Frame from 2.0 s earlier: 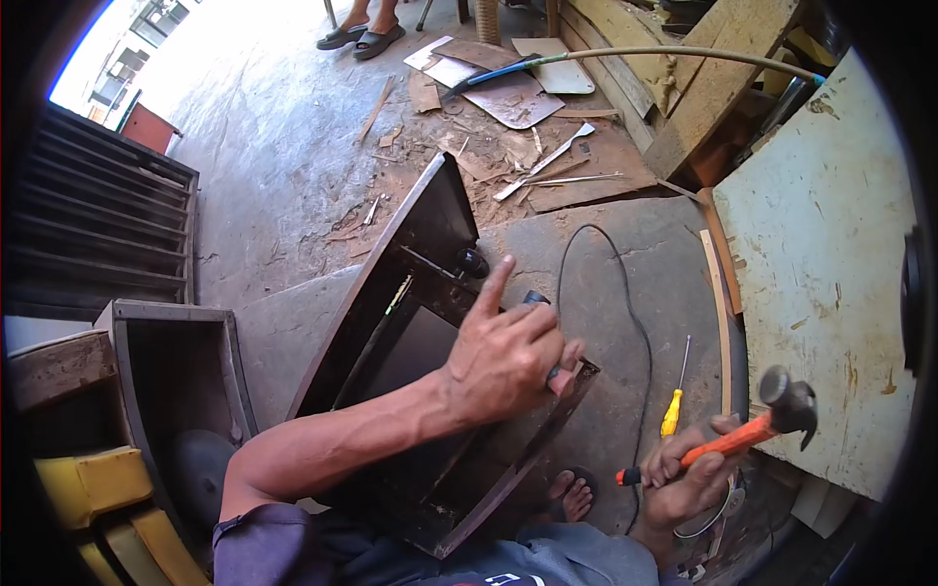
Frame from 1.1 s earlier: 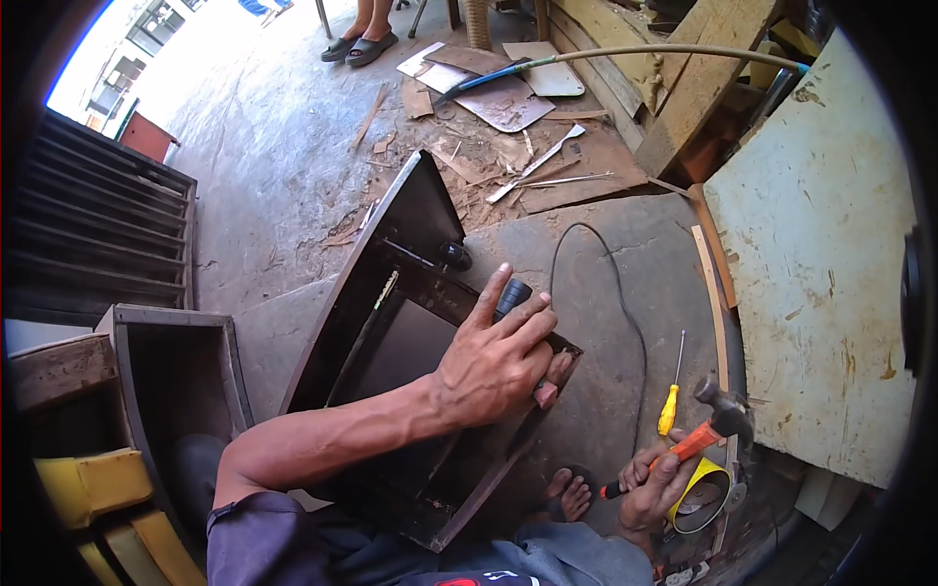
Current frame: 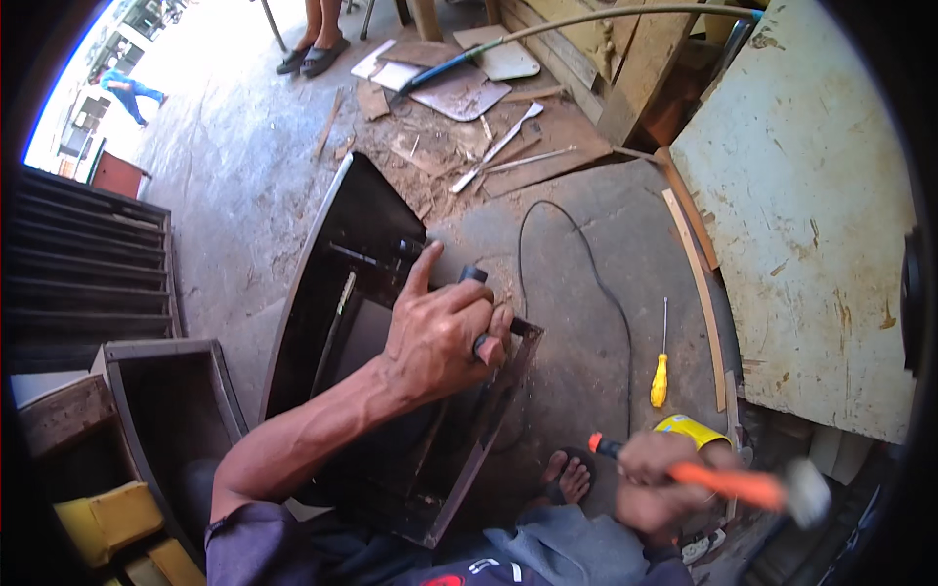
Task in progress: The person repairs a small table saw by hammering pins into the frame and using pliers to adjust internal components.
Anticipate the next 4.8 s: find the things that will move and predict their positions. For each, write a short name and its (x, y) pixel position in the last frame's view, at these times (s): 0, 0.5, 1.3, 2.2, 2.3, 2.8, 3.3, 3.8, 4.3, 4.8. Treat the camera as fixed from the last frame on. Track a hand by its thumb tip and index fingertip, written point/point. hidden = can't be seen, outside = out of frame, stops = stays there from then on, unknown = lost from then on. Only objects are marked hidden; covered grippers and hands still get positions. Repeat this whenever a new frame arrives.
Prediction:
claw hammer with orange handle: (711, 481) (661, 424) (654, 407) (677, 453) (670, 440) (648, 423) (639, 411) (645, 400) (652, 396) (576, 397)
screwdriver with dark reddish handle: (487, 347) (506, 364) (501, 355) (499, 376) (502, 369) (498, 355) (501, 342) (501, 339) stops
left hand: (500, 316)/(484, 330) (514, 335)/(488, 337) (510, 327)/(484, 334) (516, 349)/(487, 346) (517, 346)/(488, 343) (508, 330)/(484, 330) (508, 313)/(486, 318) (507, 310)/(486, 317) (502, 302)/(477, 314) (504, 304)/(477, 312)
right hand: (588, 455)/(603, 441) (645, 436)/(641, 411) (637, 420)/(632, 398) (673, 452)/(667, 426) (663, 444)/(651, 424) (641, 431)/(629, 413) (634, 418)/(619, 403) (635, 410)/(621, 393) (640, 400)/(621, 382) (576, 423)/(582, 397)

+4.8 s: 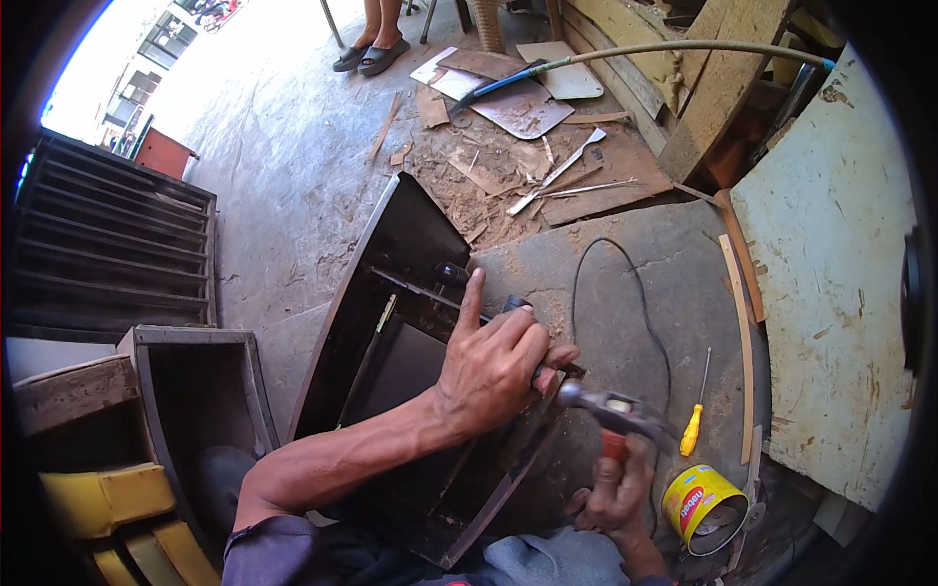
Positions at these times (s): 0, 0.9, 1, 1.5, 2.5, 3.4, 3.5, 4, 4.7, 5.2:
claw hammer with orange handle: (613, 444) (642, 426) (647, 423) (660, 418) (651, 424) (623, 418) (624, 409) (623, 466) outside outside
yellow-handled screwdriver: (698, 409) (698, 409) (698, 409) (698, 409) (698, 409) (698, 409) (698, 409) (698, 409) (698, 399) (543, 560)
screwdriver with dark reddish handle: (544, 379) (550, 380) (551, 381) (551, 377) (547, 366) (521, 399) (561, 413) (628, 386) (680, 359) (626, 256)
dark brown table saw frame: (413, 369) (419, 373) (419, 373) (419, 373) (419, 373) (419, 373) (419, 373) (419, 373) (427, 442) (424, 516)
left hand: (557, 348)/(528, 353) (560, 350)/(527, 356) (561, 351)/(525, 356) (567, 346)/(527, 355) (557, 329)/(523, 345) (604, 471)/(567, 453) (614, 507)/(598, 480) (690, 481)/(695, 419) (532, 514)/(539, 484) (518, 532)/(541, 518)

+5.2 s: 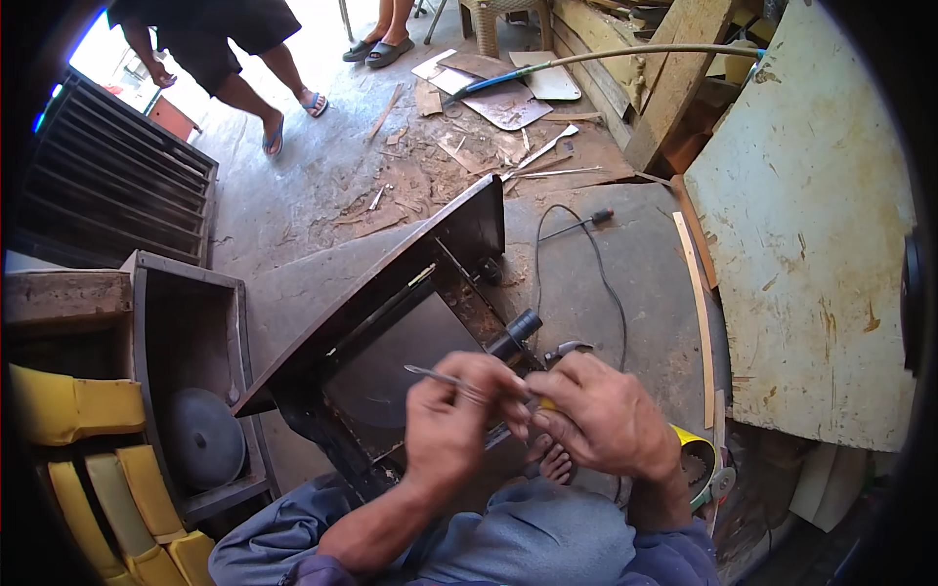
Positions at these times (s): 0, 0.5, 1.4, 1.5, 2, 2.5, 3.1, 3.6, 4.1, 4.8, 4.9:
yellow-handled screwdriver: (506, 397) (481, 282) (445, 255) (455, 260) (470, 308) (483, 348) (393, 278) hidden hidden hidden hidden
dark brown table saw frame: (399, 356) (429, 357) (431, 356) (432, 360) (444, 366) stops
left hand: (482, 369)/(504, 378) (410, 338)/(397, 315) (421, 347)/(410, 317) (433, 346)/(421, 316) (483, 349)/(476, 319) (494, 363)/(485, 341) (443, 312)/(437, 298) (444, 313)/(438, 306) (442, 309)/(424, 277) (421, 306)/(402, 273) (423, 309)/(405, 277)
right hand: (542, 425)/(532, 383) (505, 301)/(525, 299) (474, 312)/(482, 307) (463, 334)/(472, 330) (478, 377)/(473, 358) (478, 389)/(482, 367) (344, 261)/(346, 260) (360, 322)/(387, 329) (348, 234)/(378, 279) (304, 251)/(336, 260) (313, 233)/(345, 245)

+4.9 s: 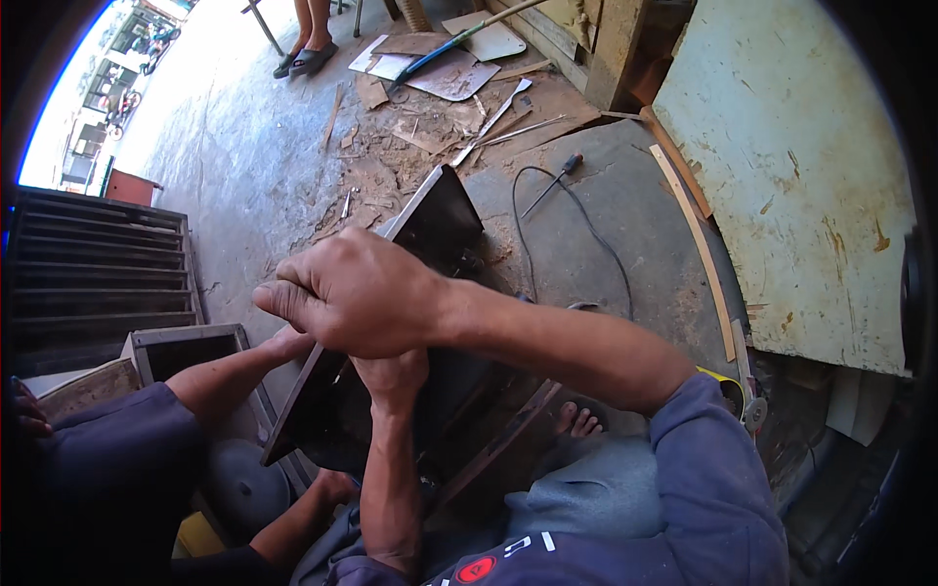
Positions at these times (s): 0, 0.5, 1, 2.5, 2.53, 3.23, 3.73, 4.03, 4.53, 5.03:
yellow-handled screwdriver: hidden (436, 306) (467, 364) hidden hidden (475, 394) (479, 382) (481, 376) (484, 365) (460, 367)
dark brown table saw frame: (440, 378) (411, 390) (405, 376) stops
left hand: (409, 317)/(382, 289) (413, 313)/(424, 304) (463, 332)/(469, 353) (416, 277)/(438, 258) (438, 287)/(463, 270) (453, 322)/(470, 350) (458, 326)/(491, 326) (469, 383)/(492, 382) (443, 379)/(480, 384) (444, 330)/(457, 352)
right hand: (266, 291)/(304, 287) (418, 316)/(445, 300) (460, 333)/(451, 345) (431, 314)/(459, 323) (449, 316)/(477, 327) (459, 338)/(449, 353) (452, 345)/(476, 362) (463, 364)/(486, 352) (474, 372)/(491, 352) (456, 343)/(445, 339)

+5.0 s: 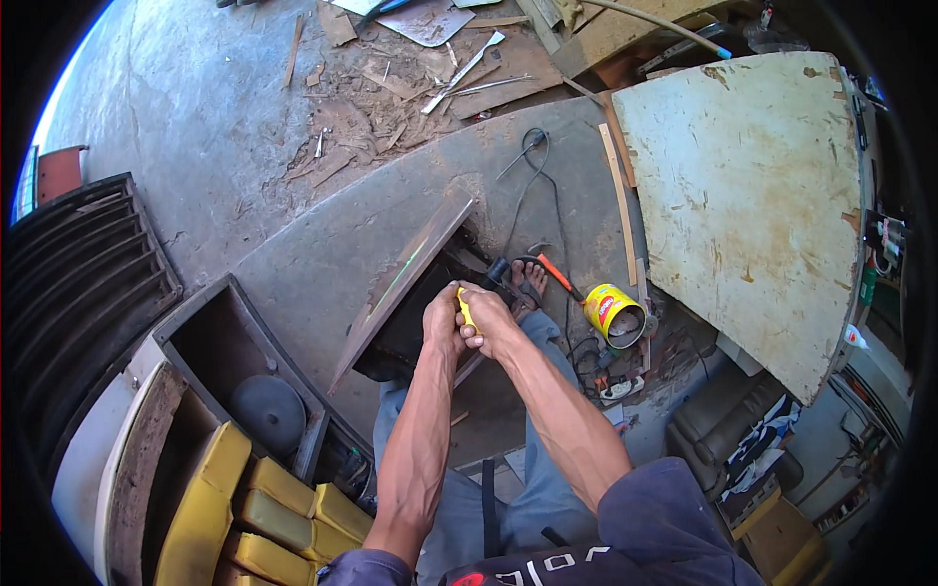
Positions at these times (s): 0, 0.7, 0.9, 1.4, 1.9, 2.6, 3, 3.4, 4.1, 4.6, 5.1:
yellow-handled screwdriver: (465, 305) (463, 300) (468, 297) (467, 329) (446, 306) (584, 285) (583, 275) (582, 264) (580, 248) stops
screwdriver with dark reddish handle: (525, 151) (525, 151) (525, 151) (525, 151) (525, 151) (525, 151) (525, 151) (523, 158) (590, 311) (511, 317) hidden
left hand: (450, 280)/(463, 296) (452, 281)/(459, 298) (461, 281)/(470, 296) (457, 293)/(453, 314) (452, 292)/(459, 309) (442, 327)/(450, 328) (490, 349)/(496, 343) (511, 345)/(516, 338) (573, 335)/(566, 302) (548, 329)/(533, 330) (525, 294)/(512, 296)
right hand: (464, 292)/(450, 285) (464, 289)/(452, 291) (464, 285)/(460, 294) (464, 291)/(464, 308) (451, 289)/(447, 300) (574, 290)/(580, 285) (549, 206)/(552, 189) (533, 147)/(529, 140) (598, 294)/(593, 287) (546, 266)/(555, 257) (549, 272)/(555, 268)

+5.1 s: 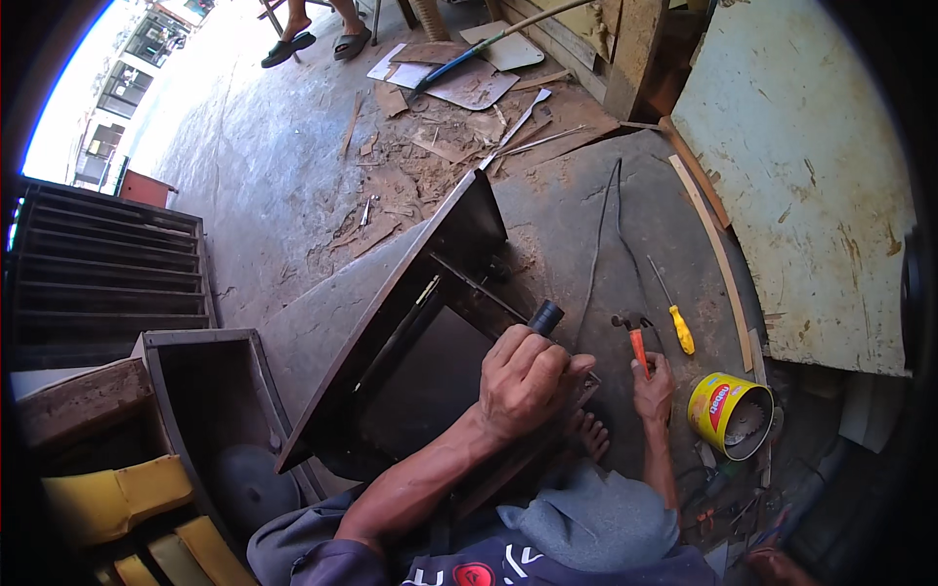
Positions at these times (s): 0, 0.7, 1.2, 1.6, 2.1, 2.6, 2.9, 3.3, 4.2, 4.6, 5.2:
claw hammer with orange handle: (640, 353) (639, 353) (662, 355) (677, 355) (674, 353) (673, 348) (678, 340) (683, 350) (716, 386) (702, 379) (696, 373)
screwdriver with dark reddish handle: hidden hidden (567, 335) (580, 336) (579, 334) (578, 335) (578, 332) (575, 333) (597, 367) (571, 340) (572, 340)
left hand: (588, 359)/(562, 359) (591, 345)/(562, 343) (587, 310)/(565, 319) (583, 312)/(573, 321) (578, 313)/(572, 320) (578, 312)/(572, 320) (576, 309)/(574, 317) (572, 309)/(568, 320) (597, 334)/(586, 347) (572, 309)/(567, 323) (573, 308)/(567, 324)
right hand: (636, 364)/(645, 359) (638, 363)/(646, 357) (649, 369)/(655, 351) (672, 373)/(682, 337) (666, 372)/(680, 335) (665, 366)/(676, 332) (672, 364)/(680, 320) (674, 370)/(679, 327) (710, 396)/(709, 367) (700, 386)/(692, 363) (693, 381)/(686, 354)

